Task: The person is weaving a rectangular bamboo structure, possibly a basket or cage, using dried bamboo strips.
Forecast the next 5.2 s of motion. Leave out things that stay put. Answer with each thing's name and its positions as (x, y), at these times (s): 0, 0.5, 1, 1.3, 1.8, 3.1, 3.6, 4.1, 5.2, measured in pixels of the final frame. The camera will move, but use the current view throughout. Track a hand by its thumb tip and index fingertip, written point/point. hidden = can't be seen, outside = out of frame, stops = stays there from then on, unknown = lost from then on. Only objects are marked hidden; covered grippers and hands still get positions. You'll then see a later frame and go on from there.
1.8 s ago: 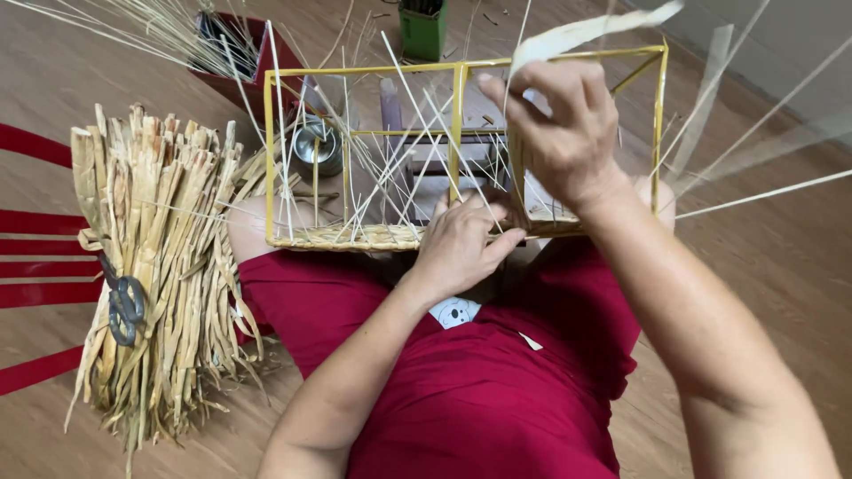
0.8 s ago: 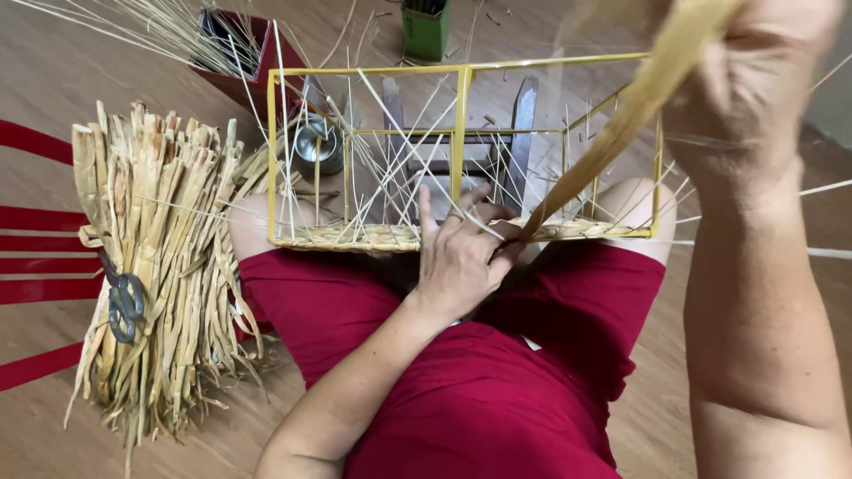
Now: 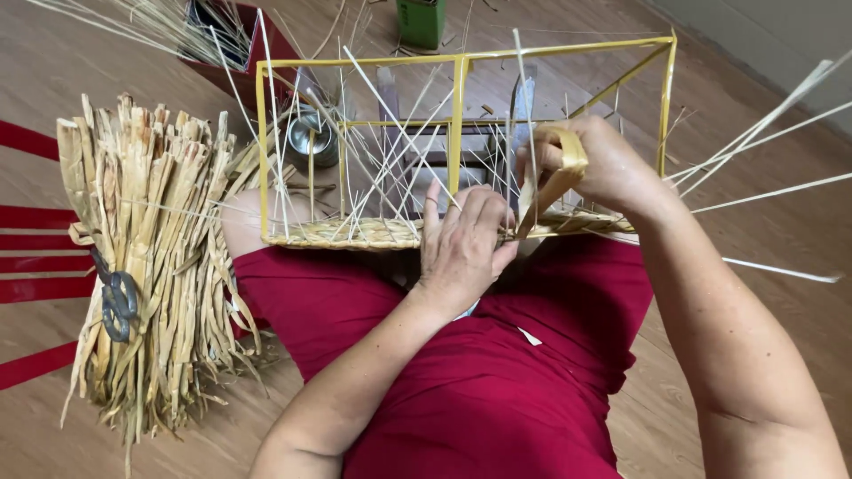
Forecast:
long flat dried weaving strip: (570, 149) (544, 116) (619, 359) (583, 360) (688, 296) (604, 82) (687, 125) (631, 47) (647, 82)
left hand: (513, 246)/(505, 217) (517, 232)/(506, 227) (508, 229)/(498, 224) (509, 229)/(497, 226) (497, 271)/(478, 247) (530, 241)/(521, 229) (521, 233)/(528, 226) (517, 216)/(518, 212) (520, 238)/(517, 226)
right hand: (534, 144)/(529, 162) (572, 207)/(572, 178) (594, 336)/(582, 322) (549, 313)/(532, 282) (692, 294)/(665, 267) (590, 61)/(576, 66) (657, 93)/(701, 33) (656, 32)/(654, 27) (638, 3)/outside

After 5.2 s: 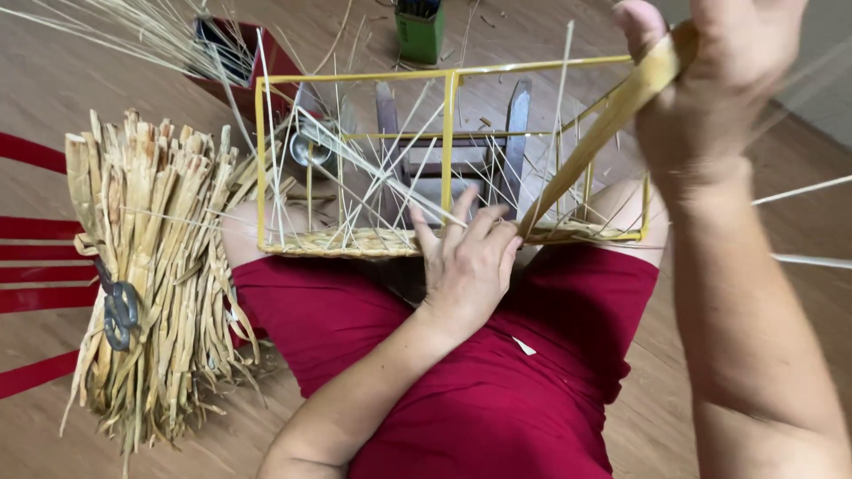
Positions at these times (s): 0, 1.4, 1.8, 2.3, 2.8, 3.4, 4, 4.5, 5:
long flat dried weaving strip: (632, 93) (546, 153) (553, 154) (597, 360) (626, 341) (559, 94) (538, 97) (593, 99) (583, 149)
left hand: (515, 243)/(512, 232) (517, 252)/(508, 229) (514, 233)/(505, 236) (514, 226)/(504, 230) (516, 237)/(521, 221) (524, 257)/(518, 221) (531, 239)/(515, 237) (528, 254)/(519, 240) (530, 257)/(526, 242)
right hand: (620, 19)/(652, 13) (521, 146)/(528, 176) (565, 262)/(561, 225) (632, 386)/(618, 374) (587, 321)/(583, 304) (562, 81)/(565, 54) (578, 114)/(561, 89) (609, 32)/(596, 31) (565, 141)/(551, 160)

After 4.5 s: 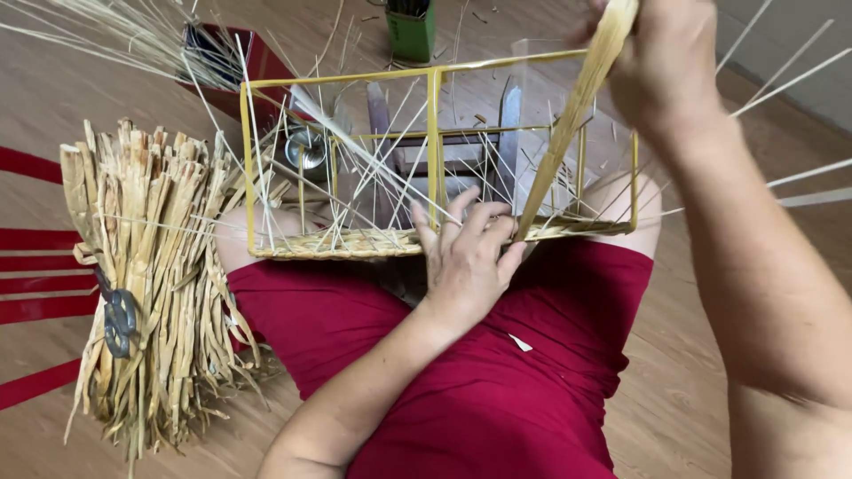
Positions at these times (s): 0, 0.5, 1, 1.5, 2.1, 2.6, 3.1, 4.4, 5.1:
yellow rectangular basket frame with partial weave: (437, 160) (439, 158) (441, 161) (437, 161) (437, 163) (434, 166) (426, 167) (431, 170) (425, 174)
long flat dried weaving strip: (583, 93) (575, 145) (555, 166) (554, 172) (579, 361) (697, 278) (657, 128) (526, 261) (526, 245)
left hand: (523, 251)/(514, 237) (526, 254)/(521, 239) (519, 252)/(516, 230) (526, 239)/(517, 237) (526, 238)/(514, 236) (513, 251)/(505, 234) (540, 336)/(548, 324) (514, 217)/(515, 212) (513, 210)/(509, 207)
right hand: (596, 26)/(584, 25) (557, 137)/(544, 156) (529, 162)/(524, 181) (580, 257)/(576, 219) (606, 329)/(593, 291) (666, 269)/(644, 260) (585, 135)/(571, 129) (636, 242)/(624, 236) (544, 218)/(523, 172)

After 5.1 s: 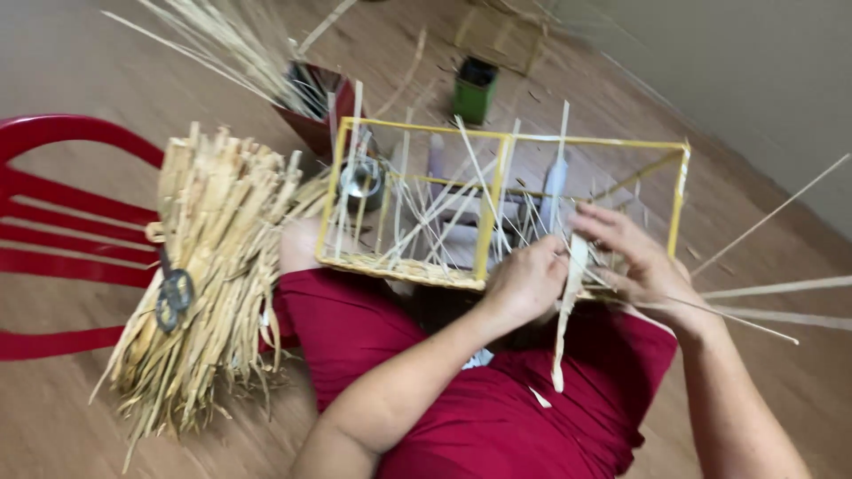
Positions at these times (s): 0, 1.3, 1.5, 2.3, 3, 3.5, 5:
yellow rectangular basket frame with partial weave: (493, 210) (507, 203) (507, 203) (506, 200) (507, 208) (502, 210) (507, 199)
long flat dried weaving strip: (570, 293) (646, 161) (655, 152) (676, 163) (648, 165) (693, 326) (655, 188)
left hand: (563, 258)/(558, 255) (576, 285)/(568, 284) (574, 286)/(567, 285) (583, 276)/(570, 281) (579, 268)/(564, 284) (575, 266)/(560, 286) (578, 281)/(574, 280)
right hand: (596, 268)/(583, 224) (701, 89)/(698, 90) (688, 92)/(672, 102) (756, 94)/(744, 106) (622, 217)/(610, 183) (626, 207)/(650, 179) (653, 172)/(633, 179)

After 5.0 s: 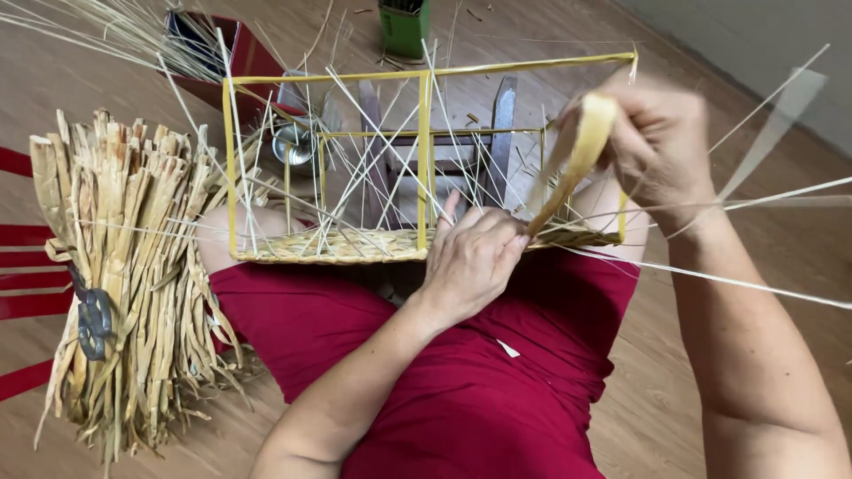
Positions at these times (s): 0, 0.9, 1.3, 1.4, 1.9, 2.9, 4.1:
long flat dried weaving strip: (590, 126) (567, 168) (560, 163) (554, 164) (564, 164) (554, 191) (529, 190)
left hand: (523, 241)/(519, 239) (522, 261)/(518, 236) (516, 245)/(508, 241) (515, 243)/(506, 240) (528, 260)/(519, 244) (522, 247)/(516, 238) (508, 235)/(501, 238)
right hand: (585, 107)/(565, 118) (552, 161)/(547, 170) (546, 195)/(534, 190) (545, 192)/(533, 188) (541, 201)/(543, 203) (535, 245)/(531, 230) (538, 266)/(550, 252)

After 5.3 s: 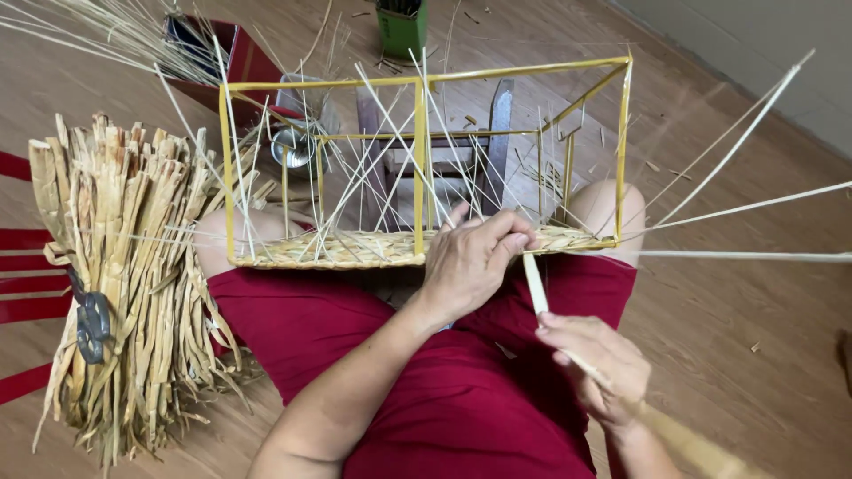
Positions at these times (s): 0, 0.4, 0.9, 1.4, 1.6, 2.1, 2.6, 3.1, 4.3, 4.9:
long flat dried weaving strip: (606, 386) (639, 201) (627, 240) (564, 113) (579, 110) (579, 160) (565, 179) (560, 179) (544, 270) (691, 308)
left hand: (523, 235)/(524, 234) (535, 238)/(525, 221) (528, 210)/(515, 229) (527, 218)/(524, 214) (536, 261)/(523, 230) (537, 257)/(523, 241) (530, 261)/(522, 228) (531, 251)/(526, 236) (530, 245)/(510, 240) (533, 235)/(512, 233)
right hand: (565, 345)/(557, 333) (588, 201)/(586, 179) (580, 219)/(577, 190) (563, 88)/(549, 89) (595, 58)/(590, 32) (581, 141)/(560, 155) (557, 161)/(546, 173) (543, 192)/(534, 199) (566, 291)/(574, 293) (673, 299)/(648, 297)

